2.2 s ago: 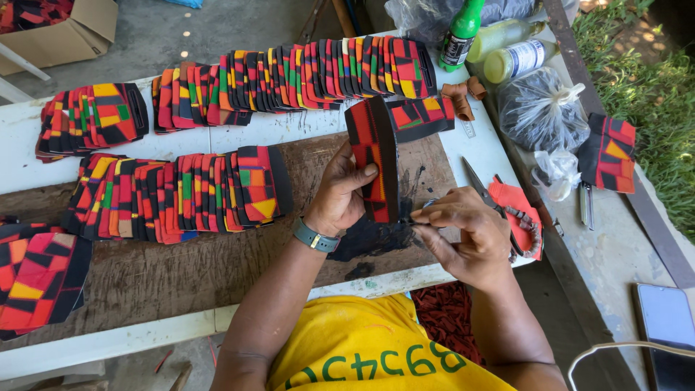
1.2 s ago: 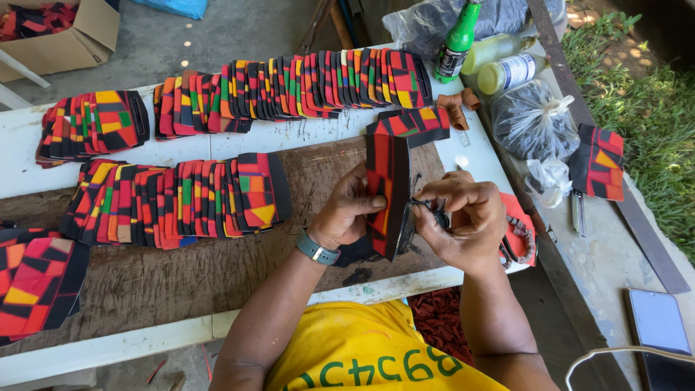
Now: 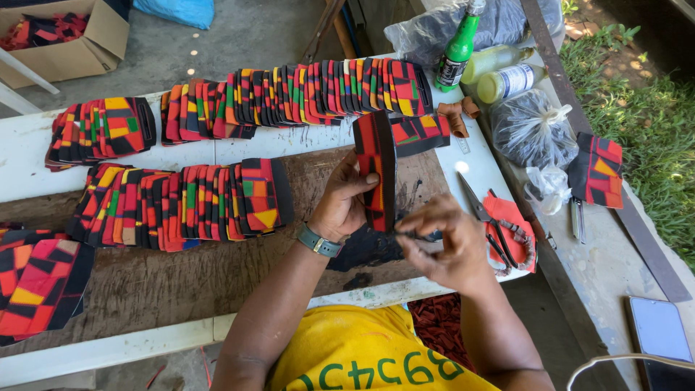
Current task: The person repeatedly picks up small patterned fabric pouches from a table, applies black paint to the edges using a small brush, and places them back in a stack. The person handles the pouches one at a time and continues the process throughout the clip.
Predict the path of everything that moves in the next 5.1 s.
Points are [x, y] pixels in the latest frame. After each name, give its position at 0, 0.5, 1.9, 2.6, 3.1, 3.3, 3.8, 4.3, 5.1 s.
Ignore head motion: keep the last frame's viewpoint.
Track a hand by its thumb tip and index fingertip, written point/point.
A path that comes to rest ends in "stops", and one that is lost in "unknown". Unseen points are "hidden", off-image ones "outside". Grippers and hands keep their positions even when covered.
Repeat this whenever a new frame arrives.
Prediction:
red and black patterned fabric pouch: [376, 171] [394, 198] [264, 182] [272, 189] stops
patterned fabric pouch with yellow corner: [418, 133] [418, 133] [418, 133] [416, 126] [397, 119] [368, 124] [375, 153] [376, 158] [389, 181]
small black paint brush: [406, 231] [423, 217] [479, 191] [483, 196] [442, 211] [435, 211] [444, 186] [412, 172] [407, 205]
left hand: [373, 179]/[373, 148] [386, 205]/[394, 164] [269, 182]/[253, 154] [389, 149]/[383, 114] [376, 142]/[367, 136] [356, 153]/[351, 134] [369, 179]/[374, 154] [374, 178]/[379, 152] [376, 196]/[384, 159]
right hand: [400, 238]/[425, 232] [416, 224]/[455, 218] [475, 192]/[509, 186] [490, 198]/[505, 183] [442, 217]/[451, 202] [432, 218]/[436, 199] [442, 194]/[478, 177] [406, 179]/[444, 165] [400, 211]/[441, 210]

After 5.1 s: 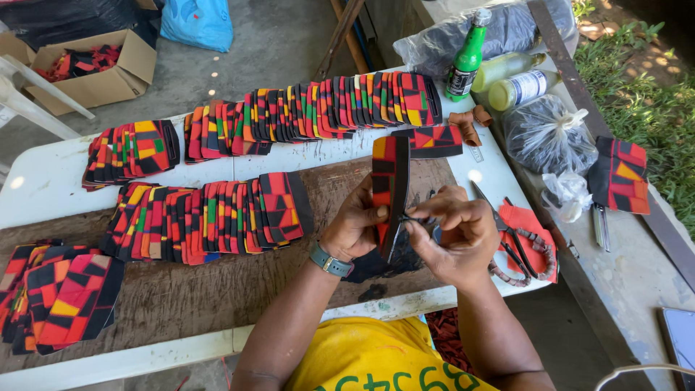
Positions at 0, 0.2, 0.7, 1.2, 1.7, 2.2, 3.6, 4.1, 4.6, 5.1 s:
patterned fabric pouch with yellow corner: [390, 197] [390, 208] [386, 219] [387, 220] [387, 192] [373, 179] [401, 214] [401, 225] [394, 226] [374, 189]
small black paint brush: [415, 218] [423, 207] [427, 192] [420, 197] [412, 217] [425, 245] [434, 212] [445, 177] [431, 204] [411, 235]
left hand: [386, 210]/[393, 174] [384, 219]/[395, 183] [378, 233]/[398, 199] [376, 230]/[394, 199] [381, 208]/[389, 177] [376, 194]/[375, 164] [395, 228]/[404, 194] [391, 241]/[409, 201] [387, 238]/[404, 201] [374, 202]/[376, 173]
right hand: [408, 224]/[449, 223] [414, 211]/[454, 209] [425, 197]/[464, 189] [415, 205]/[453, 201] [402, 222]/[440, 224] [416, 254]/[448, 246] [426, 217]/[463, 213] [440, 181]/[479, 179] [423, 208]/[460, 205] [412, 245]/[447, 240]

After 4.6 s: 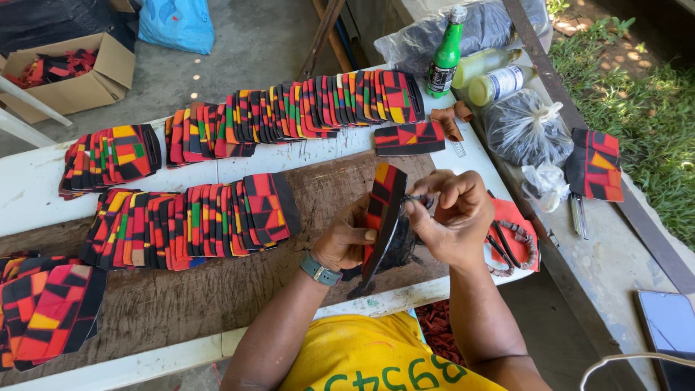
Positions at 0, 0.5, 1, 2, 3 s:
patterned fabric pouch with yellow corner: [382, 223] [362, 185] [371, 200] [277, 197] [287, 196]
small black paint brush: [418, 199] [399, 231] [395, 225] [473, 200] [501, 211]
left hand: [376, 235]/[392, 197] [362, 198]/[363, 170] [367, 211]/[371, 181] [283, 202]/[261, 170] [377, 174]/[378, 170]
right hand: [410, 204]/[447, 199] [400, 241]/[435, 235] [388, 229]/[423, 229] [472, 203]/[498, 200] [495, 212]/[516, 208]

